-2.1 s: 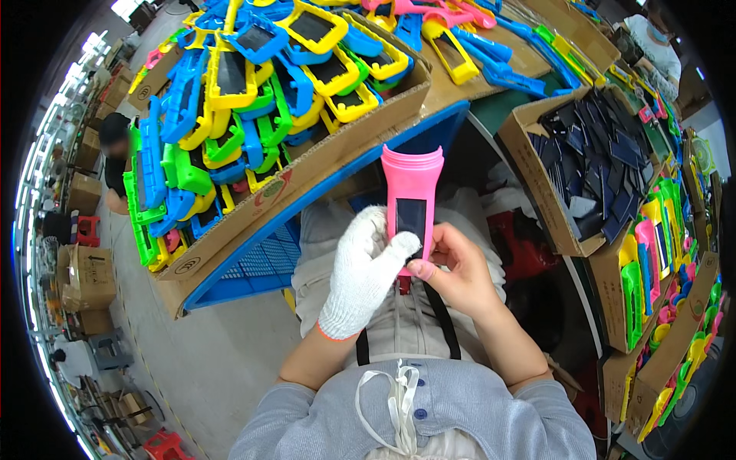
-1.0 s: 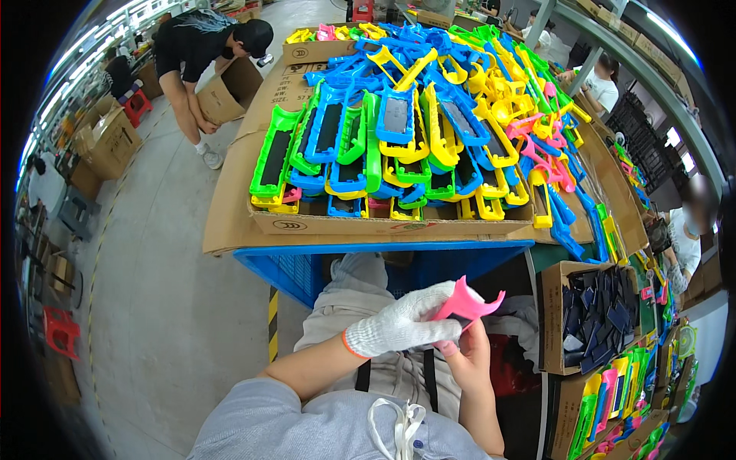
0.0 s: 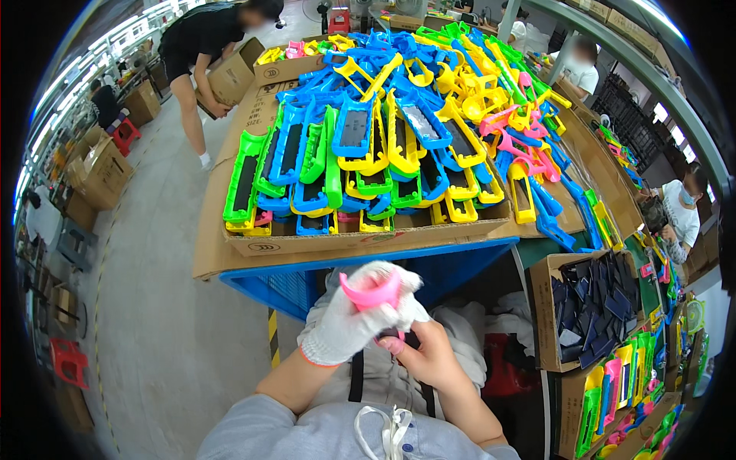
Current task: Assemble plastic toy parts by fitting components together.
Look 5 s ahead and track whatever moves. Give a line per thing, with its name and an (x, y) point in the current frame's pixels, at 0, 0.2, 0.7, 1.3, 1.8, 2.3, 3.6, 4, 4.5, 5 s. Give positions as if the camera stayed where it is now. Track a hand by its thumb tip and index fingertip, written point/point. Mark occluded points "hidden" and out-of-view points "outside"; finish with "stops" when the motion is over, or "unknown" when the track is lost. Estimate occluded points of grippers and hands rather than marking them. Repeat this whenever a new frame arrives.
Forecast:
pink flashlight shell with fitted solar panel: (378, 302) (357, 291) (314, 253) (335, 100) (312, 126) stops
pink flashlight shell: hidden hidden hidden hidden (530, 122) (579, 154) (470, 288) (491, 329) (481, 348) (324, 335)
dark rectangular solar panel: hidden hidden hidden hidden hidden hidden (495, 324) (507, 368) (473, 392) (415, 357)
left hand: (395, 311)/(405, 279) (321, 277)/(379, 254) (265, 268)/(322, 217) (335, 291)/(354, 270) (349, 305)/(365, 292) (405, 310)/(393, 271) (471, 302)/(480, 298) (488, 350)/(490, 338) (459, 389)/(475, 378) (367, 369)/(361, 357)
right hand: (383, 343)/(386, 318) (388, 348)/(390, 326) (328, 239)/(338, 213) (318, 113)/(345, 103) (530, 127)/(538, 118) (592, 162)/(591, 164) (511, 316)/(511, 309) (506, 366)/(508, 367) (498, 373)/(460, 373) (398, 362)/(425, 367)

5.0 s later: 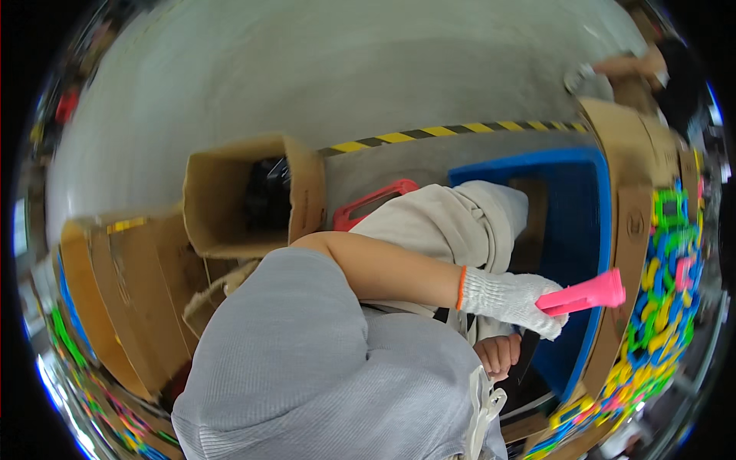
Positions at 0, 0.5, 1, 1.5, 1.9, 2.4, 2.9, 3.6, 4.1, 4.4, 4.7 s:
pink flashlight shell: (578, 297) (585, 216) (587, 251) (572, 324) (561, 335) (561, 334) (557, 324) (565, 308) (544, 333) (543, 332) (620, 362)
dark rectangular solar panel: (524, 354) (553, 307) (572, 301) (557, 330) (547, 330) (546, 328) (543, 318) (548, 307) (528, 326) (526, 331) (603, 359)
left hand: (552, 339)/(551, 325) (575, 283)/(580, 268) (580, 250)/(577, 258) (551, 332)/(564, 322) (547, 332)/(555, 326) (551, 335)/(556, 330) (547, 328)/(554, 323) (555, 323)/(564, 315) (567, 349)/(558, 347) (569, 347)/(560, 337) (597, 295)/(588, 300)
right hand: (518, 338)/(510, 361) (544, 318)/(542, 324) (575, 308)/(565, 311) (561, 339)/(549, 347) (560, 348)/(569, 337) (560, 338)/(568, 335) (556, 328)/(560, 323) (539, 328)/(543, 323) (517, 333)/(533, 317) (531, 332)/(529, 316) (608, 366)/(607, 361)

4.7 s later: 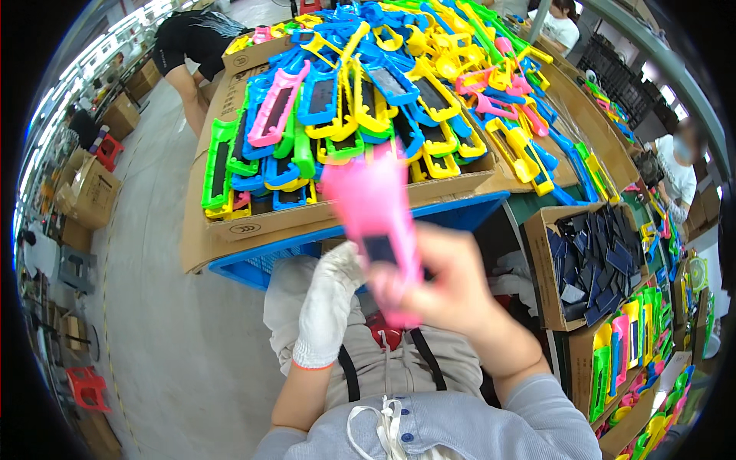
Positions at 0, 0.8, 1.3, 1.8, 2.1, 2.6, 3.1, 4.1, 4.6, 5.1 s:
pink flashlight shell: (381, 233) (329, 82) stops
dark rectangular solar panel: (383, 262) (330, 84) stops
pink flashlight shell: (497, 108) (497, 108) (490, 112) (410, 275) (420, 297) (408, 290) (404, 274) (406, 272) (415, 293) (401, 294)
dark rectangular solar panel: hidden hidden hidden hidden hidden (568, 234) (446, 297) (442, 302) (416, 343) (432, 304)
left hand: (321, 269)/(349, 247) (362, 304)/(371, 289) (380, 308)/(390, 299) (416, 304)/(406, 274) (421, 317)/(425, 302) (415, 311)/(422, 299) (437, 300)/(426, 275) (437, 307)/(426, 293) (431, 334)/(431, 308) (413, 300)/(413, 284)
right hand: (374, 278)/(378, 265) (493, 118)/(498, 103) (482, 118)/(493, 109) (407, 310)/(411, 304) (555, 252)/(566, 234) (564, 268)/(574, 265) (456, 342)/(457, 332) (456, 305)/(448, 285) (424, 337)/(423, 311) (443, 295)/(441, 298)

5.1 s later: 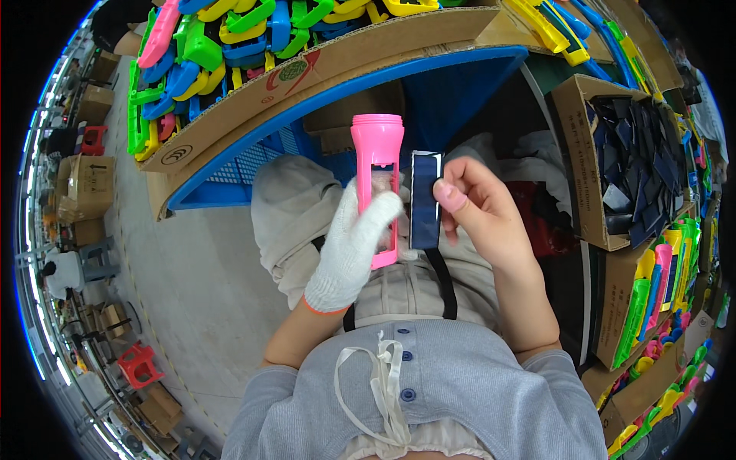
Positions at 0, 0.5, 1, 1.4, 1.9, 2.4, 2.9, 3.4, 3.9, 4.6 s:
pink flashlight shell: (378, 190) (380, 185) (402, 193) (361, 164) (398, 241) (376, 180) outside outside stops
dark rectangular solar panel: (425, 200) (391, 208) (393, 217) (366, 183) (389, 221) (374, 173) outside outside stops
pink flashlight shell: outside outside outside outside outside outside outside outside outside (345, 176)
left hand: (399, 196)/(401, 173) (385, 196)/(389, 181) (407, 214)/(403, 199) (379, 186)/(381, 175) (386, 234)/(393, 221) (396, 216)/(407, 218) (174, 243)/(189, 208) (218, 240)/(226, 217) (230, 228)/(239, 209) (359, 196)/(405, 155)
right hand: (440, 188)/(438, 191) (400, 205)/(411, 189) (398, 211)/(399, 163) (386, 223)/(379, 189) (428, 164)/(393, 162) (370, 163)/(404, 97) outside outside outside (540, 149)/(539, 152)

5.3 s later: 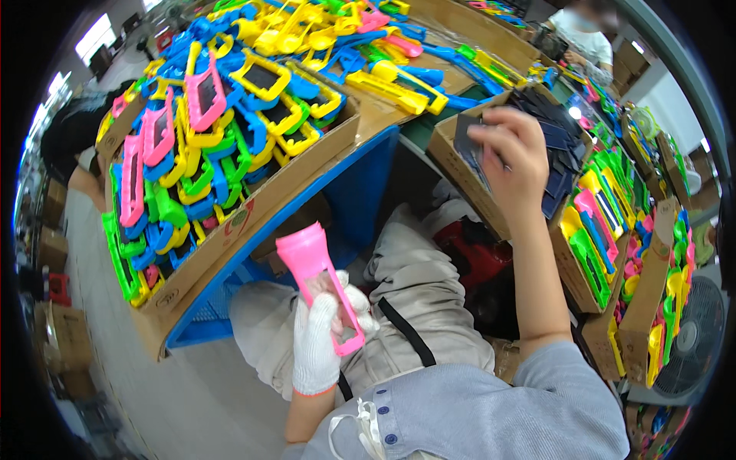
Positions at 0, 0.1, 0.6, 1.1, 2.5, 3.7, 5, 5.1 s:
pink flashlight shell: (322, 287) (322, 276) (340, 270) (344, 268) (350, 330) (305, 291) (424, 245) (471, 275)
dark rectangular solar panel: (469, 140) (437, 202) (380, 272) (373, 287) (368, 342) (312, 286) (352, 278) (337, 284)
pink flashlight shell: hidden hidden hidden hidden (198, 53) (355, 344) stops
left hand: (322, 293)/(340, 279) (330, 283)/(343, 266) (382, 290)/(364, 256) (374, 277)/(360, 259) (371, 338)/(363, 340) (316, 281)/(311, 278) (348, 298)/(342, 287) (335, 302)/(326, 291)
right hand: (480, 142)/(478, 130) (453, 209)/(446, 200) (380, 254)/(356, 249) (370, 276)/(362, 262) (274, 55)/(285, 34) (319, 309)/(327, 306) (403, 262)/(393, 265) (477, 296)/(461, 301)

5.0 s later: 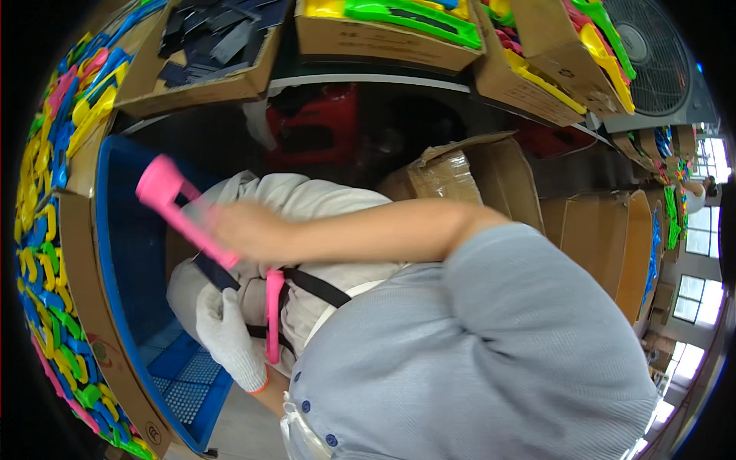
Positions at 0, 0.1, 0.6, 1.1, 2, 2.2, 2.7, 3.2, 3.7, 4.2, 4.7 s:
pink flashlight shell: (186, 212) (276, 164) hidden hidden hidden hidden hidden hidden hidden hidden hidden
dark rectangular solar panel: (216, 274) (211, 293) (222, 291) (245, 254) (206, 316) (201, 294) (209, 314) (208, 307) (207, 307) (213, 315) (216, 328)
pink flashlight shell: (274, 315) (274, 315) (274, 315) (275, 305) (203, 336) (216, 309) (205, 312) (197, 309) (200, 308) (203, 314) (204, 314)
left hand: (229, 292)/(221, 287) (222, 310)/(213, 305) (232, 314)/(228, 300) (271, 307)/(260, 306) (179, 353)/(186, 336) (191, 329)/(196, 304) (195, 329)/(196, 316) (186, 324)/(192, 310) (189, 325)/(195, 314) (205, 315)/(191, 307) (207, 314)/(200, 305)
right hand: (211, 229)/(216, 235) (311, 170)/(308, 187) (372, 184)/(358, 160) (251, 254)/(256, 249) (204, 308)/(207, 308) (194, 280)/(195, 288) (205, 309)/(212, 307) (206, 304)/(211, 299) (206, 305)/(211, 297) (206, 310)/(201, 298) (199, 326)/(189, 311)

